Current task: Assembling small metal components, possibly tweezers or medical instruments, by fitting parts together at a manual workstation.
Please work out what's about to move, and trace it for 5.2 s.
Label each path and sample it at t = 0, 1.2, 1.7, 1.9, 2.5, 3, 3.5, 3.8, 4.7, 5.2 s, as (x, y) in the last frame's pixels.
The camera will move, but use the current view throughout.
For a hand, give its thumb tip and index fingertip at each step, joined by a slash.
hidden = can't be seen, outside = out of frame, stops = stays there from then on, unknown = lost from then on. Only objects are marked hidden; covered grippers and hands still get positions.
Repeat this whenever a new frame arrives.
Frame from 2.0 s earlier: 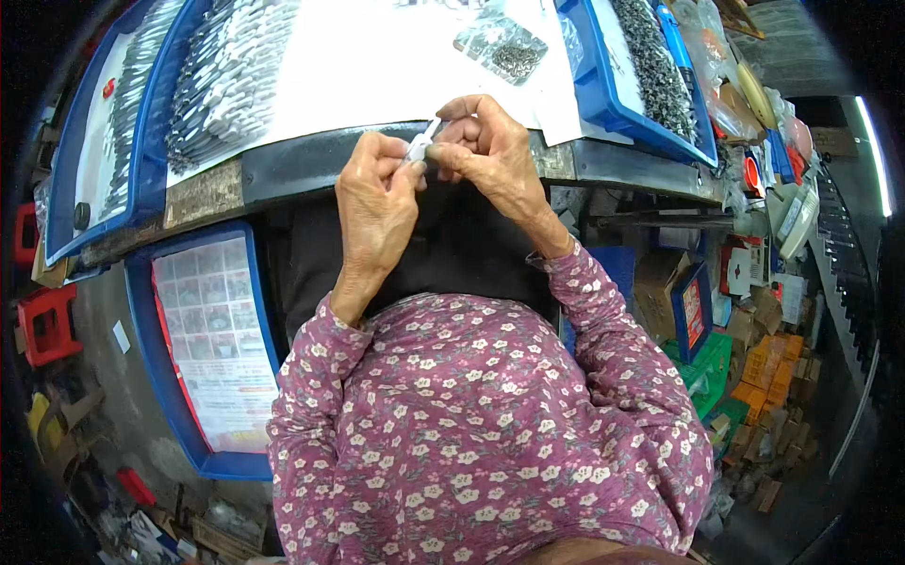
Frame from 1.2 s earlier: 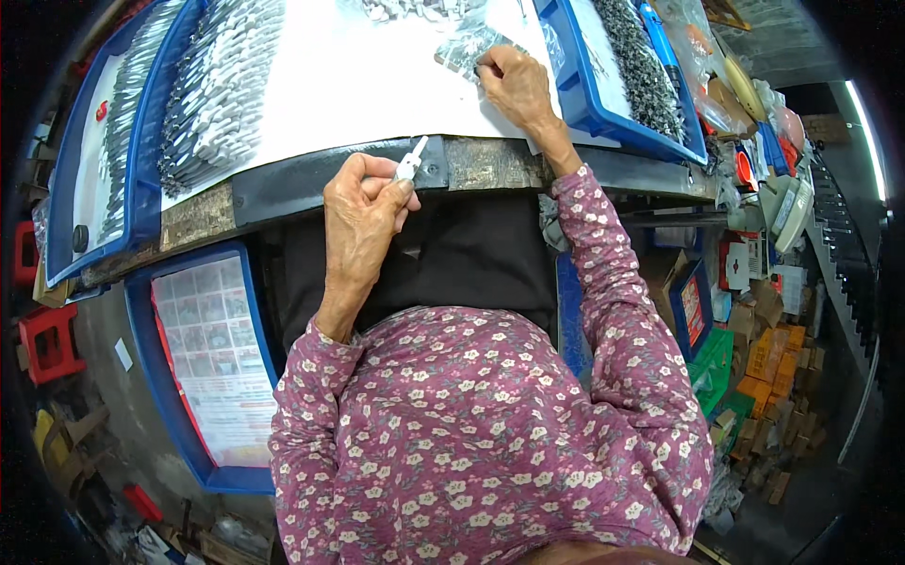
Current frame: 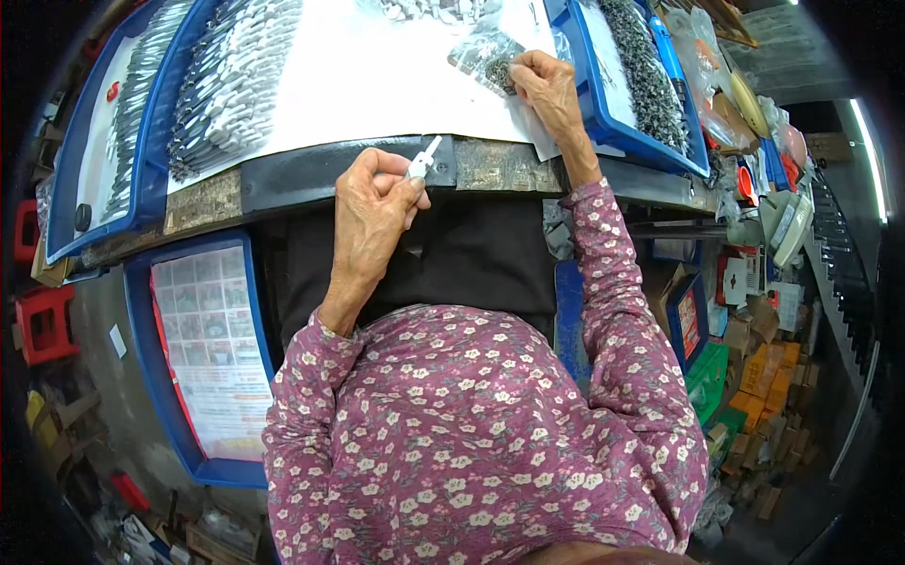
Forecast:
metal compass with white plastic head: (419, 167) (406, 176) (405, 169) (404, 172) (409, 186) (408, 188) (365, 171) (317, 140) (237, 16) (237, 13)
tiny metal screw: (511, 68) (419, 168) hidden hidden hidden hidden hidden hidden hidden hidden
left hand: (417, 177)/(413, 177) (407, 181)/(399, 176) (408, 179)/(400, 179) (408, 175)/(402, 180) (406, 172)/(405, 188) (404, 172)/(402, 187) (376, 168)/(365, 173) (311, 140)/(307, 130) (100, 159)/(101, 162) (141, 164)/(140, 153)
right hand: (513, 67)/(511, 76) (430, 164)/(434, 162) (426, 147)/(425, 152) (421, 150)/(405, 153) (427, 153)/(414, 156) (426, 154)/(416, 163) (398, 173)/(370, 158) (353, 131)/(326, 120) (269, 9)/(273, 1) (282, 4)/(275, 1)

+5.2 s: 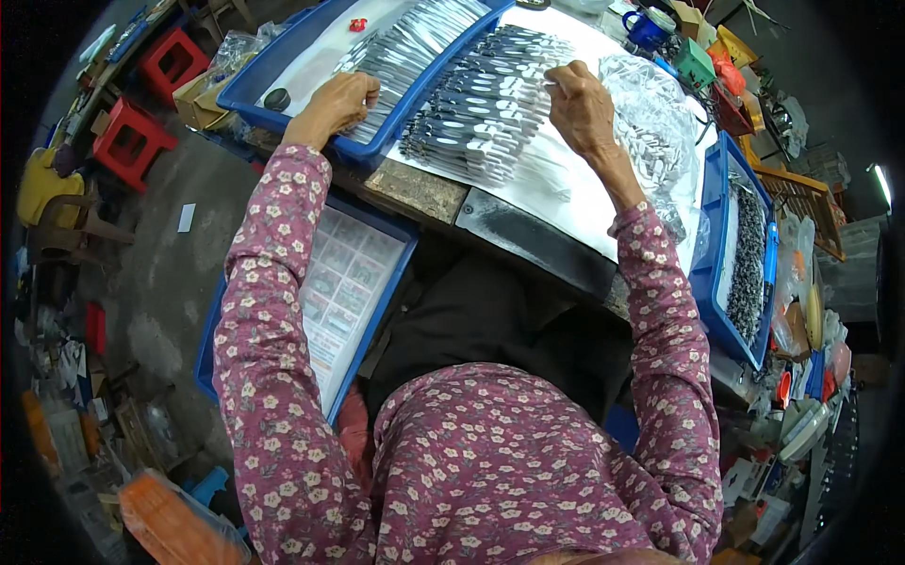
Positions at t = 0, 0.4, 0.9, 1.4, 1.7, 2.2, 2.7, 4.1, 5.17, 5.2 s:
tapered silver compass leg: hidden hidden hidden (336, 42) (379, 36) (523, 171) (573, 272) (558, 298) (550, 306) (548, 305)
silver compass leg with clamp end: hidden hidden hidden hidden hidden (746, 236) (614, 265) (561, 309) (554, 310) (552, 309)
left hand: (359, 110)/(363, 101) (352, 99)/(354, 95) (323, 90)/(335, 75) (325, 50)/(321, 50) (361, 41)/(356, 36) (513, 152)/(514, 153) (580, 244)/(584, 258) (571, 269)/(566, 272) (577, 285)/(570, 287) (577, 285)/(571, 286)
right hand: (552, 86)/(549, 79) (591, 149)/(592, 140) (723, 203)/(724, 199) (719, 239)/(721, 237) (719, 238)/(721, 235) (745, 223)/(741, 231) (612, 280)/(610, 269) (578, 283)/(574, 253) (586, 278)/(573, 268) (586, 276)/(574, 266)

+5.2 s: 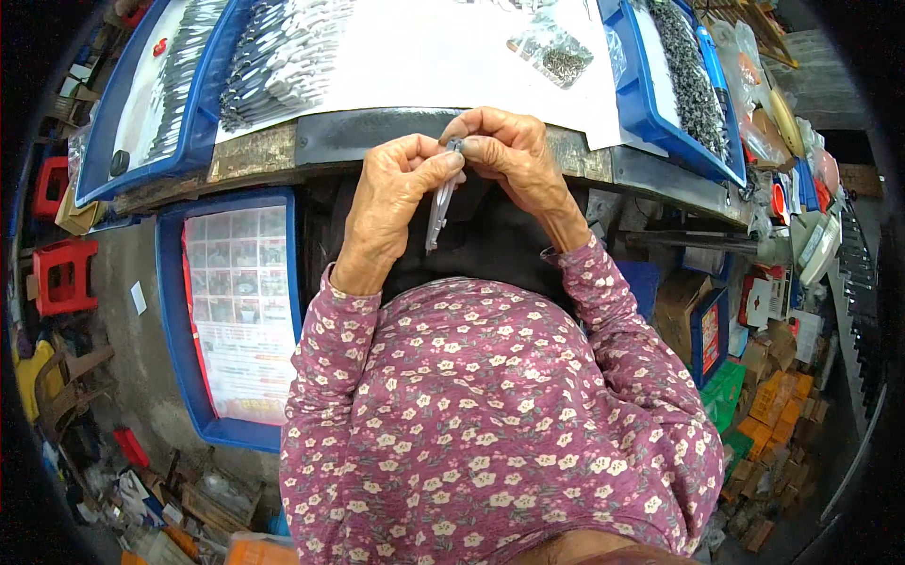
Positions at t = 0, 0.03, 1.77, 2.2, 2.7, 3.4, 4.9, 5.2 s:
tapered silver compass leg: (438, 195) (435, 195) (452, 158) stops
silver compass leg with clamp end: (445, 198) (442, 198) (458, 156) (458, 154) (457, 156) stops
right hand: (463, 144)/(449, 140) (463, 142)/(449, 137) (489, 0)/outside outside outside outside (495, 4)/outside outside

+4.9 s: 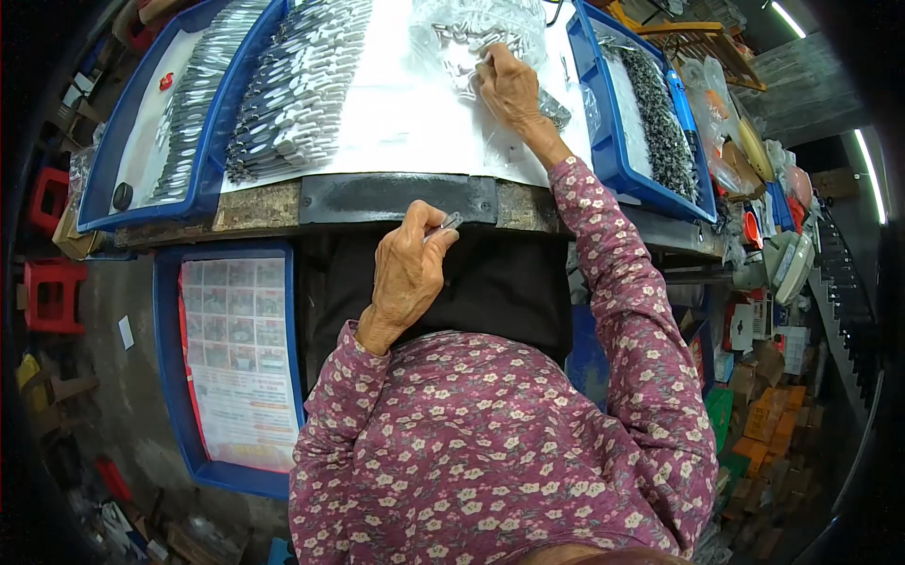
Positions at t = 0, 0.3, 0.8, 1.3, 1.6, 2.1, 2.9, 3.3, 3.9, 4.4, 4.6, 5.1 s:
tapered silver compass leg: (444, 226) (443, 227) (434, 221) (435, 229) (438, 227) (440, 224) (437, 236) (437, 269) (450, 345) hidden hidden hidden
silver compass leg with clamp end: (448, 225) (447, 225) (438, 219) (439, 228) (442, 226) (443, 225) (439, 238) (439, 270) (451, 347) hidden hidden hidden
white plastic compass head: (484, 61) (499, 54) (478, 160) (468, 203) (469, 204) (467, 208) (454, 229) (458, 263) (465, 344) (468, 354) (469, 349) (469, 347)
left hand: (448, 233)/(439, 225) (448, 232)/(439, 225) (444, 223)/(438, 223) (448, 228)/(439, 227) (448, 228)/(438, 223) (446, 231)/(436, 222) (443, 241)/(435, 234) (442, 273)/(439, 263) (459, 347)/(450, 342) stops
right hand: (482, 67)/(488, 61) (497, 58)/(497, 56) (498, 153)/(474, 144) (489, 189)/(476, 191) (490, 182)/(478, 194) (483, 185)/(476, 197) (471, 222)/(456, 214) (467, 271)/(459, 252) (470, 355)/(472, 340) (471, 362)/(474, 350) (470, 358)/(473, 346) (472, 358)/(469, 341)

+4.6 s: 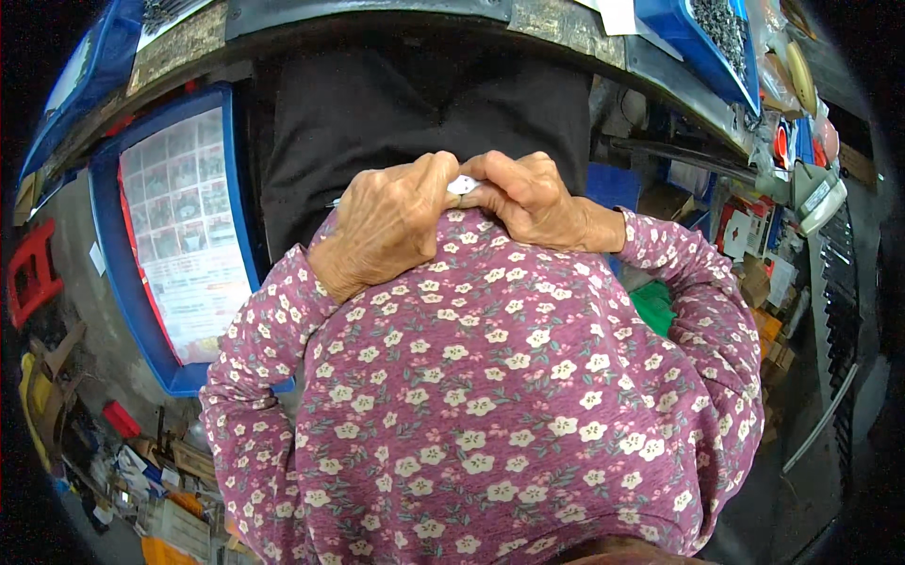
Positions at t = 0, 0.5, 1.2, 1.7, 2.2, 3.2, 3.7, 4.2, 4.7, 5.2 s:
white plastic compass head: (462, 185) (463, 182) (460, 147) (450, 95) (448, 81) outside outside outside outside outside
left hand: (445, 193)/(442, 183) (450, 188)/(442, 181) (442, 156)/(438, 143) (435, 107)/(429, 95) (435, 98)/(428, 90) outside outside outside outside outside
right hand: (464, 197)/(468, 181) (466, 197)/(462, 174) (477, 157)/(463, 142) outside outside outside outside outside outside outside

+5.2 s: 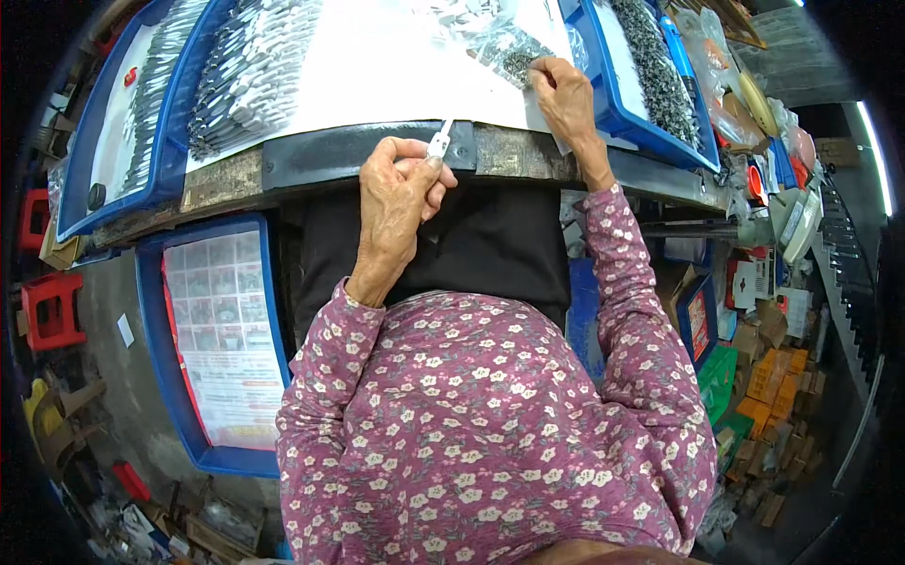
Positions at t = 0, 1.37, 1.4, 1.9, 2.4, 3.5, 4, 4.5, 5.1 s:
white plastic compass head: (440, 143) (442, 152) (442, 152) (440, 154) hidden (433, 161) (430, 164) (434, 168) (445, 173)
tiny metal screw: hidden hidden hidden (496, 76) (459, 126) (444, 154) (438, 160) (440, 165) (450, 170)
right hand: (533, 71)/(533, 68) (526, 60)/(525, 64) (526, 61)/(525, 65) (502, 80)/(502, 85) (464, 130)/(467, 131) (450, 151)/(452, 147) (446, 157)/(449, 152) (447, 162)/(451, 157) (457, 166)/(467, 167)

